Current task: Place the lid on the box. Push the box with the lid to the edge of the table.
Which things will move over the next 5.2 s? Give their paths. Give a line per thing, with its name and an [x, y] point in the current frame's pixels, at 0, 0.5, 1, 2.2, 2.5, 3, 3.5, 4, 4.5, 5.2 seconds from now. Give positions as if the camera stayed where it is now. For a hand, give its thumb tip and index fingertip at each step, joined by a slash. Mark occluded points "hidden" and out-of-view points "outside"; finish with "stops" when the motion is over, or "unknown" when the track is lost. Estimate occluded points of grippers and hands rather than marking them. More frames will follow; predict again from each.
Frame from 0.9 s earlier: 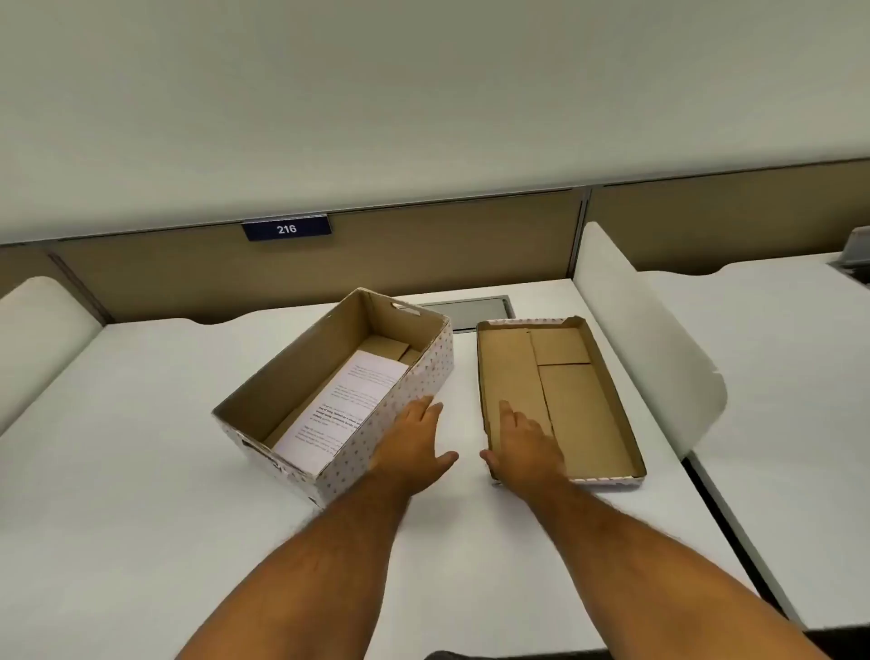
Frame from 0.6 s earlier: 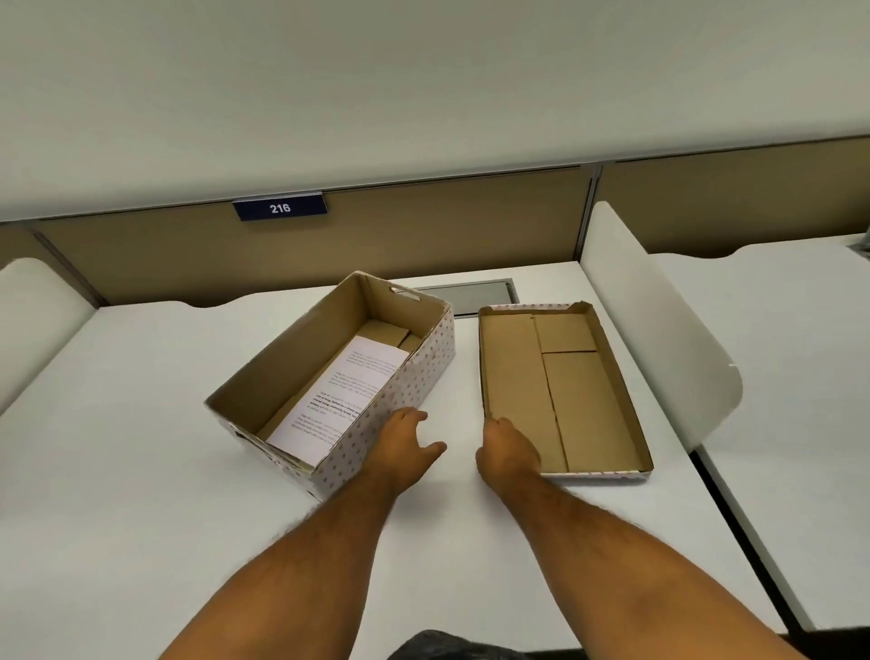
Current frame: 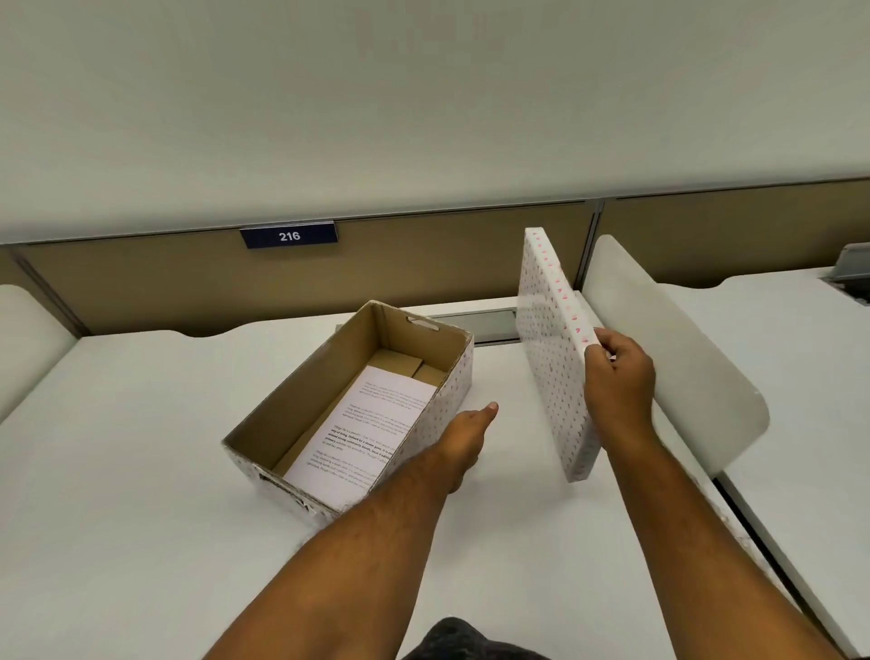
heart-patterned box lid: [557, 351] [504, 282] [384, 351] [353, 395] [342, 399] [334, 412] [335, 411] [344, 413] [347, 413] [97, 370]
heart-patterned cardboard box: [353, 411] [353, 411] [353, 411] [353, 411] [353, 411] [353, 411] [353, 411] [353, 411] [333, 546] [129, 504]
left hand: [494, 397]/[474, 416] [436, 320]/[454, 337] [319, 332]/[315, 351] [307, 365]/[286, 385] [291, 374]/[283, 388] [275, 396]/[273, 408] [291, 388]/[294, 364] [299, 385]/[298, 366] [301, 383]/[288, 366] [41, 356]/[39, 340]
right hand: [592, 339]/[585, 333] [602, 302]/[584, 289] [455, 383]/[457, 405] [399, 441]/[409, 457] [376, 454]/[401, 463] [360, 479]/[399, 459] [372, 420]/[410, 385] [394, 417]/[422, 402] [402, 417]/[423, 410] [148, 364]/[187, 357]

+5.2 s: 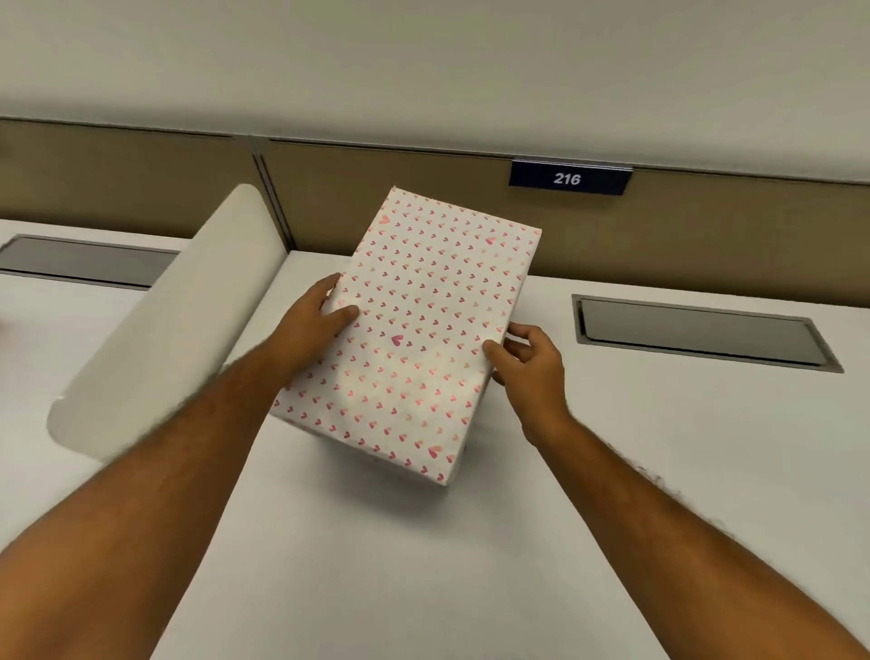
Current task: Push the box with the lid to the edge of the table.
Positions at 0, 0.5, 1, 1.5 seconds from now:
heart-patterned box lid: [412, 331] [279, 288] [290, 290] [284, 284]
heart-patterned cardboard box: [374, 459] [255, 396] [260, 394] [254, 384]
left hand: [348, 299]/[331, 273] [222, 273]/[205, 261] [252, 278]/[221, 265] [237, 265]/[224, 265]
right hand: [473, 337]/[493, 329] [331, 279]/[357, 274] [340, 285]/[358, 283] [331, 276]/[348, 274]

